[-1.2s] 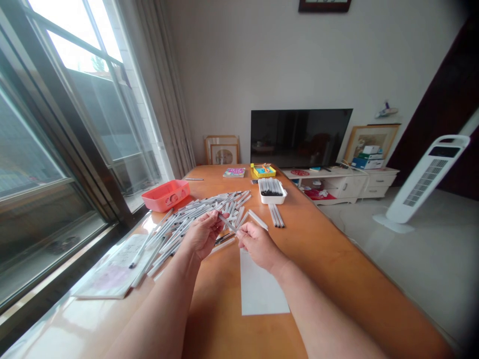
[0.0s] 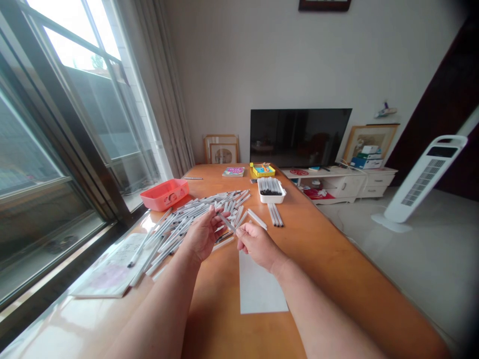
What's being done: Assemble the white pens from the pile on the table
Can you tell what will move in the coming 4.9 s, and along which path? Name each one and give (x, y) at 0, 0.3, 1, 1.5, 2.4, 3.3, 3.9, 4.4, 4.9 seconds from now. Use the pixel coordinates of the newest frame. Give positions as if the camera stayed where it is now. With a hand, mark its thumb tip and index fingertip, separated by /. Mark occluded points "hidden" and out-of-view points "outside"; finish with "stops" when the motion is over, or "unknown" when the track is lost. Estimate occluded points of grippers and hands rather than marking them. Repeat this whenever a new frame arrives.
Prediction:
white pen: (230, 225) (230, 225) (231, 228) (235, 232) (270, 213) (265, 216) (260, 216) stops
left hand: (217, 209)/(221, 211) (220, 212)/(222, 211) (221, 212)/(221, 214) (226, 215)/(226, 215) (249, 247)/(259, 237) (250, 235)/(251, 234) (252, 230)/(250, 231) (249, 227)/(248, 230) (248, 227)/(247, 230)
right hand: (237, 228)/(239, 241) (237, 229)/(238, 240) (237, 229)/(238, 241) (234, 233)/(237, 241) (268, 208)/(269, 215) (265, 210)/(268, 215) (256, 213)/(259, 218) stops

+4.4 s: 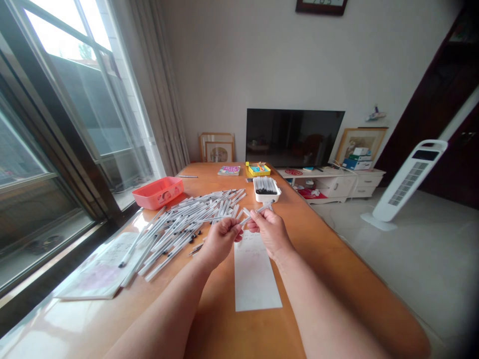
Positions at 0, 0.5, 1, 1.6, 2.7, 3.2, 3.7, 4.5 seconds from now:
white pen: (254, 215) (254, 217) (252, 217) (252, 215) (249, 216) (272, 210) (281, 211) (276, 214)
left hand: (245, 226)/(243, 229) (244, 225)/(243, 229) (243, 225)/(241, 229) (241, 225)/(239, 226) (238, 223)/(235, 225) (228, 217)/(224, 216) (228, 217)/(226, 219) (221, 214)/(221, 218)
right hand: (253, 210)/(253, 218) (253, 211)/(255, 218) (249, 211)/(251, 218) (250, 211)/(250, 218) (287, 207)/(288, 205) (276, 210)/(276, 210) (288, 216)/(288, 217) (280, 224)/(279, 221)

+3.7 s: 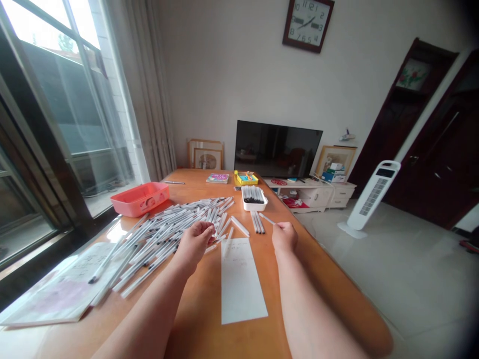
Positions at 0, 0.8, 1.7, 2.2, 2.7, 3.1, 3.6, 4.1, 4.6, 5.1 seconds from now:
white pen: (228, 242) (228, 242) (228, 242) (229, 241) (235, 230) (243, 227) (242, 226) (241, 224) (235, 240) (235, 243)
left hand: (218, 226)/(215, 228) (211, 223)/(210, 227) (204, 228)/(203, 229) (225, 252)/(221, 253) (225, 242)/(224, 248) (209, 236)/(210, 238) (204, 242)/(208, 242) (205, 240)/(207, 243) (207, 235)/(212, 237) (209, 239)/(214, 244)
right hand: (275, 225)/(274, 226) (267, 233)/(266, 230) (265, 225)/(264, 224) (253, 225)/(251, 226) (236, 227)/(238, 237) (241, 223)/(242, 232) (239, 226)/(242, 236) (238, 226)/(240, 236) (237, 244)/(235, 244) (234, 248)/(233, 247)

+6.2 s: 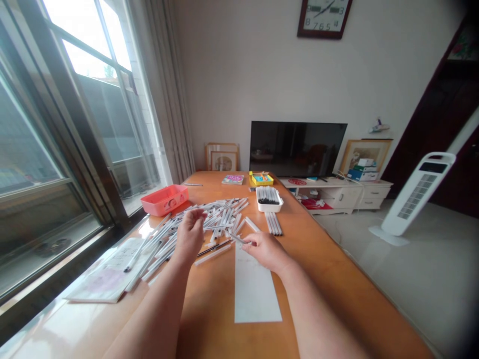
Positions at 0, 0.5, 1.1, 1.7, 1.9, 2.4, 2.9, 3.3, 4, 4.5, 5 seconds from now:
white pen: (241, 240) (245, 232) (246, 232) (235, 241) (234, 239) (235, 238) (235, 237) (232, 237) stops
left hand: (204, 217)/(205, 213) (199, 237)/(202, 236) (207, 237)/(206, 237) (222, 224)/(223, 224) (224, 225)/(225, 224) (226, 227)/(227, 226) (227, 227)/(228, 228) (225, 224)/(223, 226) (219, 218)/(223, 221) (221, 219)/(229, 222) (223, 221)/(227, 224)
right hand: (243, 247)/(242, 247) (245, 238)/(244, 242) (245, 238)/(245, 242) (235, 247)/(236, 253) (235, 248)/(236, 253) (236, 247)/(237, 253) (237, 245)/(238, 252) (235, 245)/(239, 253) (232, 240)/(237, 256) (232, 239)/(233, 252) (231, 240)/(225, 247)

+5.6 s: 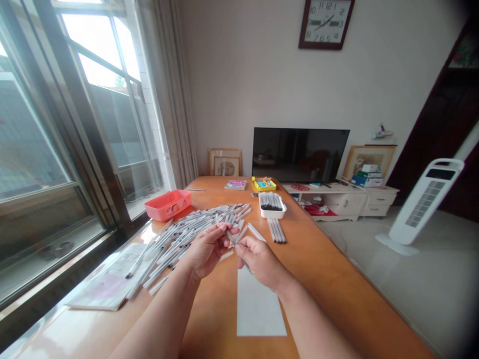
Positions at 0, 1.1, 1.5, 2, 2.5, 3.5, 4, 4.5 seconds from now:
white pen: (236, 245) (235, 244) (235, 244) (235, 244) (233, 241) (234, 240) (249, 231) (268, 225)
left hand: (227, 227)/(231, 227) (227, 225)/(231, 227) (226, 224)/(231, 227) (227, 225)/(231, 229) (223, 224)/(224, 225) (218, 222)/(218, 220) (224, 223)/(226, 223) (239, 248)/(244, 243)
right hand: (237, 245)/(238, 256) (237, 244)/(240, 258) (238, 244)/(240, 259) (238, 243)/(240, 258) (237, 247)/(240, 254) (240, 244)/(241, 253) (250, 235)/(248, 239) (266, 225)/(266, 229)

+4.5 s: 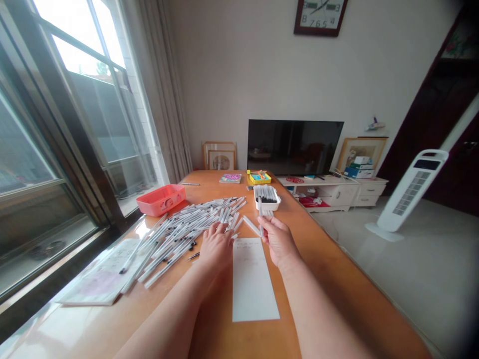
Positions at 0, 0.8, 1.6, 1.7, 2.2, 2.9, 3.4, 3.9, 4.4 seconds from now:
white pen: (261, 216) (261, 221) (257, 221) (258, 220) (253, 223) (253, 223) (252, 224) (252, 224) (252, 220)
left hand: (233, 240)/(238, 235) (240, 247)/(244, 247) (231, 228)/(230, 229) (232, 229)/(231, 229) (233, 229)/(234, 228) (242, 234)/(241, 239) (242, 234)/(241, 240) (242, 233)/(241, 240) (238, 232)/(237, 238)
right hand: (259, 217)/(259, 221) (259, 216)/(260, 222) (249, 221)/(253, 220) (249, 221)/(253, 221) (246, 223)/(249, 223) (251, 221)/(250, 229) (249, 221)/(250, 229) (249, 220)/(249, 228) (262, 214)/(259, 220)

